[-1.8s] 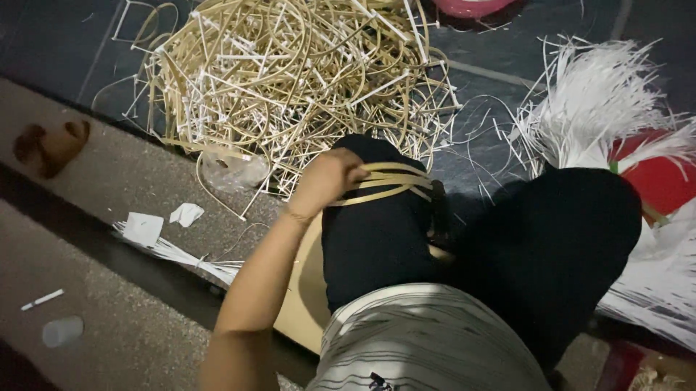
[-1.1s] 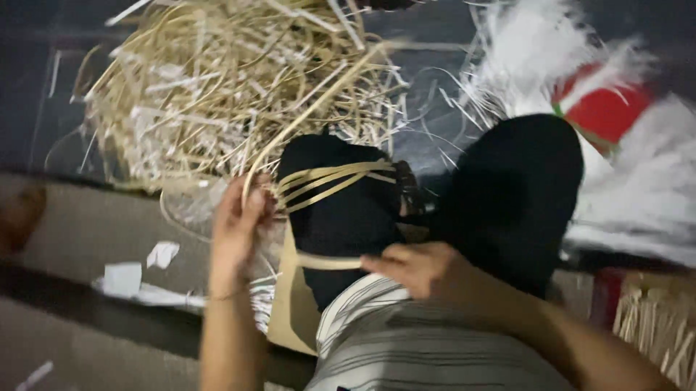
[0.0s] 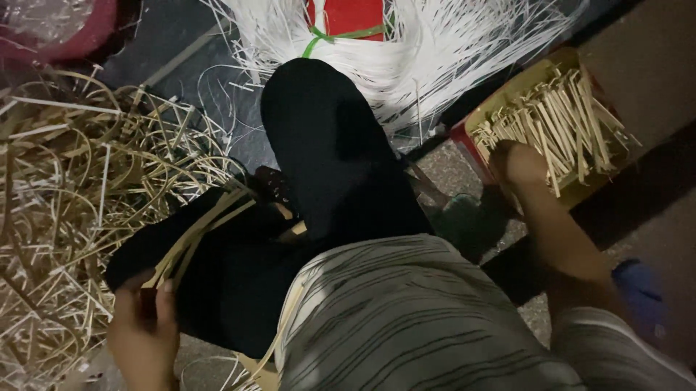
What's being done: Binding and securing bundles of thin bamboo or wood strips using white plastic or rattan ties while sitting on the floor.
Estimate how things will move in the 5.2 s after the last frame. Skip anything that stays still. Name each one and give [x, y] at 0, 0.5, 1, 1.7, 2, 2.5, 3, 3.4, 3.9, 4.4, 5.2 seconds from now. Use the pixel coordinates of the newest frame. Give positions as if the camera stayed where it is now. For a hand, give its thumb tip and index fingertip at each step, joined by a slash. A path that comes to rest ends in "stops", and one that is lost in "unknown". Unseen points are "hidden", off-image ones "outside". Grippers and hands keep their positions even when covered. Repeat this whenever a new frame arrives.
long flexible tan strip: [234, 384] outside outside outside outside outside outside outside outside outside outside
short bamboo stick with bent ends: hidden hidden [524, 169] [250, 251] [238, 276] [233, 285] [151, 246] [143, 240] [183, 229] [228, 299] [228, 310]
left hand: [167, 286]/[150, 276] [169, 285]/[153, 276] [150, 294]/[143, 279] [175, 318]/[152, 301] [178, 324]/[154, 311] [183, 323]/[181, 306] [216, 310]/[191, 297] [212, 300]/[200, 294] [131, 356]/[103, 333] [92, 345]/[86, 327] [184, 305]/[181, 290]
right hand: [496, 155]/[500, 152] [490, 158]/[496, 155] [529, 149]/[538, 133] [252, 255]/[241, 254] [239, 285]/[210, 284] [229, 293]/[200, 299] [117, 222]/[114, 235] [110, 210]/[104, 217] [153, 207]/[160, 215] [214, 295]/[223, 296] [219, 306]/[229, 306]

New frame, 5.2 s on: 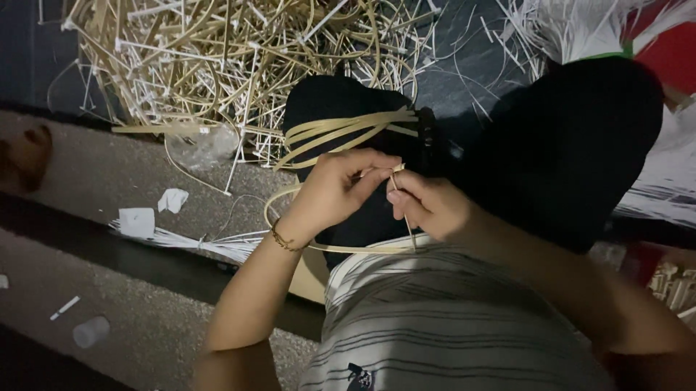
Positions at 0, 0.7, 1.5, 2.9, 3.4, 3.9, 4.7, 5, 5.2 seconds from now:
long flexible tan strip: [268, 213] [271, 203] [307, 171] [282, 190] [272, 204] [271, 214] [270, 203] stops
short bamboo stick with bent ends: [403, 209] [397, 212] [408, 198] [420, 208] [402, 198] [401, 205] stops
thin white binding strip: hidden hidden hidden [548, 102] [613, 17] [442, 168] [541, 127] [545, 133] [544, 134]
left hand: [388, 174]/[397, 160] [389, 176]/[395, 163] [392, 159]/[392, 146] [412, 174]/[414, 160] [386, 168]/[391, 152] [384, 158]/[384, 144] [398, 169]/[401, 155] [398, 171]/[399, 163] [396, 172]/[397, 167]
right hand: [392, 196]/[393, 203] [384, 195]/[377, 187] [676, 119]/[678, 122] [430, 136]/[423, 131] unknown

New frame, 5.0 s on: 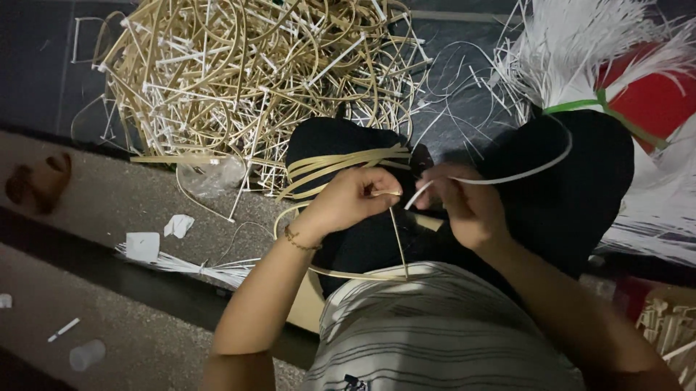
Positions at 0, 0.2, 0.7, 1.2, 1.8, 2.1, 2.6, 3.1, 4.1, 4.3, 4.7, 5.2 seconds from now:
long flexible tan strip: [275, 230] [274, 229] [274, 229] [272, 227] [270, 228] [272, 225] [277, 224] [272, 233] [264, 242] [266, 240] [268, 242] [263, 247]
thin white binding strip: [527, 174] [527, 175] [531, 246] [440, 173] [416, 145] [428, 171] [483, 166] [461, 164] [434, 192] [418, 158] [447, 156] [414, 196]
left hand: [395, 203]/[396, 195] [393, 204]/[394, 199] [397, 205]/[398, 200] [401, 205]/[406, 184] [406, 200]/[411, 189] [415, 201]/[411, 193] [420, 203]/[410, 193] [422, 219]/[412, 204] [396, 195]/[405, 187] [405, 207]/[412, 200] [400, 218]/[406, 205] [391, 203]/[404, 191]
right hand: [436, 187]/[427, 179] [430, 195]/[431, 183] [414, 224]/[415, 216] [414, 163]/[417, 172] [418, 212]/[419, 213] [417, 188]/[425, 189] [418, 198]/[411, 196] [405, 181]/[414, 186] [415, 227]/[415, 216] [416, 206]/[418, 203] [411, 202]/[418, 204] [403, 219]/[409, 212]

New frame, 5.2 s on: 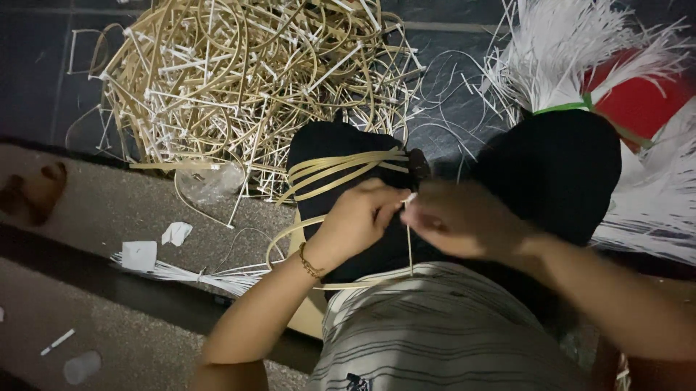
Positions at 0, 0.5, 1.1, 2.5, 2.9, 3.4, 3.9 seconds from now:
long flexible tan strip: [269, 252] [275, 247] [277, 247] [275, 254] [279, 246] [281, 235] [268, 264]
short bamboo stick with bent ends: [410, 241] [414, 248] [407, 239] [414, 243] [415, 241] [414, 239] [384, 232]
thin white binding strip: [419, 202] [419, 215] [419, 215] [408, 171] [453, 170] [434, 244] [506, 171]
left hand: [396, 208]/[408, 197] [403, 228]/[416, 215] [393, 209]/[396, 203] [410, 219]/[396, 211] [399, 209]/[408, 199] [401, 212]/[399, 206] [373, 198]/[367, 189]
right hand: [408, 225]/[414, 218] [404, 213]/[413, 214] [413, 196]/[415, 195] [402, 188]/[414, 200] [409, 246]/[400, 236] [423, 188]/[429, 213] [663, 125]/[636, 132]

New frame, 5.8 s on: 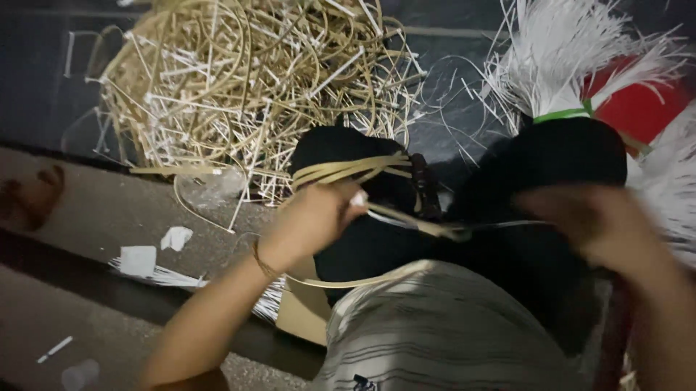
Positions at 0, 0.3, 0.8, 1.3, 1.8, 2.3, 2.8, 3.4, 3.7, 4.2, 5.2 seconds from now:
long flexible tan strip: [261, 252] [295, 268] [278, 255] [274, 259] [285, 262] [286, 265] [288, 261] [285, 261] [291, 268] [284, 255] [293, 258]
short bamboo stick with bent ends: [411, 220] [414, 249] [430, 222] [428, 220] [428, 222] [430, 249] [427, 245] [423, 225] [408, 264] [410, 211] [430, 218]
thin white binding strip: [495, 225] [419, 241] [375, 249] [387, 254] [394, 264] [402, 215] [405, 194] [383, 256] [385, 251] [406, 230] [400, 246]
left hand: [363, 206]/[355, 195] [371, 238]/[365, 230] [366, 212]/[363, 208] [371, 218]/[363, 213] [376, 222]/[366, 217] [379, 236]/[384, 229] [382, 229]/[373, 228] [379, 227]/[362, 221] [381, 259]/[374, 240] [383, 217]/[370, 213] [380, 211]/[377, 208]
right hand: [542, 205]/[534, 202] [378, 215]/[374, 226] [385, 260]/[380, 274] [403, 259]/[395, 279] [409, 280]/[394, 288] [408, 200]/[408, 199] [424, 197]/[417, 210] [400, 249]/[380, 241] [387, 243]/[385, 258] [421, 241]/[421, 246] [423, 254]/[414, 267]

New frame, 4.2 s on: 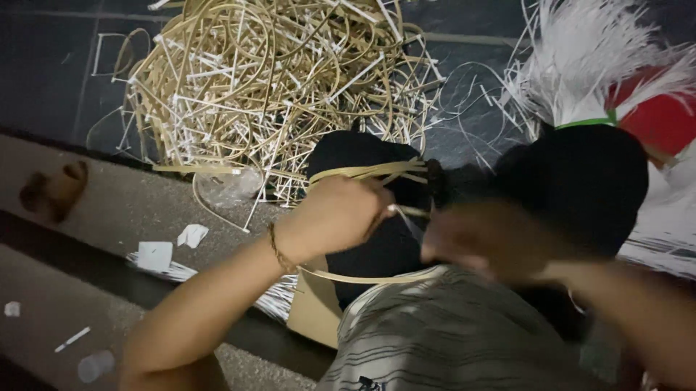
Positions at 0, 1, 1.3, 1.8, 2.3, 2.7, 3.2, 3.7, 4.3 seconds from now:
long flexible tan strip: [291, 255] [300, 258] [302, 258] [302, 261] stops
short bamboo stick with bent ends: [419, 214] [440, 221] [448, 252] [436, 226] [433, 258] [424, 226] [437, 227] [442, 232] [450, 266]
thin white binding strip: [414, 232] [408, 249] [422, 195] [425, 197] [406, 245] [423, 231] [418, 252] [414, 258] [431, 244]
left hand: [391, 219]/[379, 215] [388, 213]/[386, 210] [400, 236]/[391, 230] [386, 227]/[383, 224] [407, 260]/[397, 247] [396, 236]/[389, 231] [404, 234]/[390, 228] [397, 229]/[387, 225] [403, 249]/[394, 244]
right hand: [429, 245]/[429, 249] [431, 258]/[422, 271] [442, 197]/[433, 203] [444, 212]/[429, 216] [415, 224]/[407, 239] [432, 241]/[429, 238] [444, 275]/[425, 265] [433, 283]/[420, 286] [430, 252]/[418, 252]

